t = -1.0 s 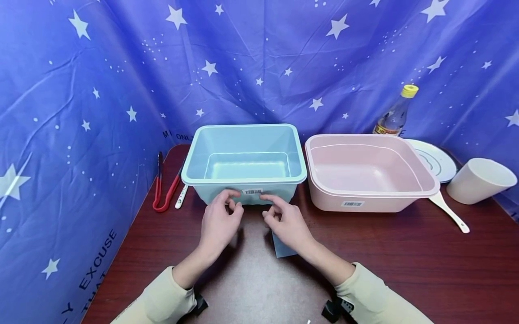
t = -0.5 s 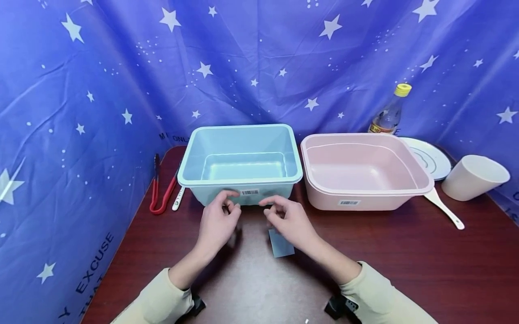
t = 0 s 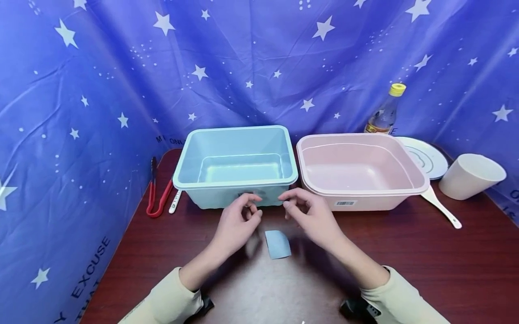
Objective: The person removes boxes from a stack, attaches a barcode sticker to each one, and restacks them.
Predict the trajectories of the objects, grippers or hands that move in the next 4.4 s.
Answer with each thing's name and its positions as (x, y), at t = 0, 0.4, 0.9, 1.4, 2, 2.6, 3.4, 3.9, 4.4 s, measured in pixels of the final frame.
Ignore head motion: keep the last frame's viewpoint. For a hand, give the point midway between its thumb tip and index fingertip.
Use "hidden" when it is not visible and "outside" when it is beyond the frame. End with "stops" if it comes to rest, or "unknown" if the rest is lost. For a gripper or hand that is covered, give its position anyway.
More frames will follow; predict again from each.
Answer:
pink plastic tub: (361, 172) (361, 172) (361, 172) (361, 172) (361, 172) (361, 173) (367, 175) (380, 169) (391, 150)
left hand: (264, 207) (292, 206) (313, 199) (318, 193) (321, 186) (324, 176) (326, 178) (332, 178) (327, 167)
right hand: (285, 202) (308, 187) (349, 162) (410, 151) (426, 163) (419, 173) (425, 176) (448, 173) (470, 165)

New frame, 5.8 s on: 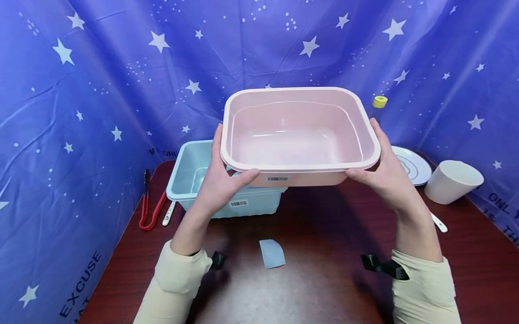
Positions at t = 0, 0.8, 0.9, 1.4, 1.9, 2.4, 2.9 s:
pink plastic tub: (298, 137) (256, 137) (252, 137) (232, 139) (228, 149) (230, 155) (232, 160)
left hand: (241, 145) (203, 145) (199, 144) (178, 145) (183, 153) (190, 164) (192, 170)
right hand: (364, 143) (319, 138) (314, 138) (292, 139) (282, 147) (279, 157) (277, 163)

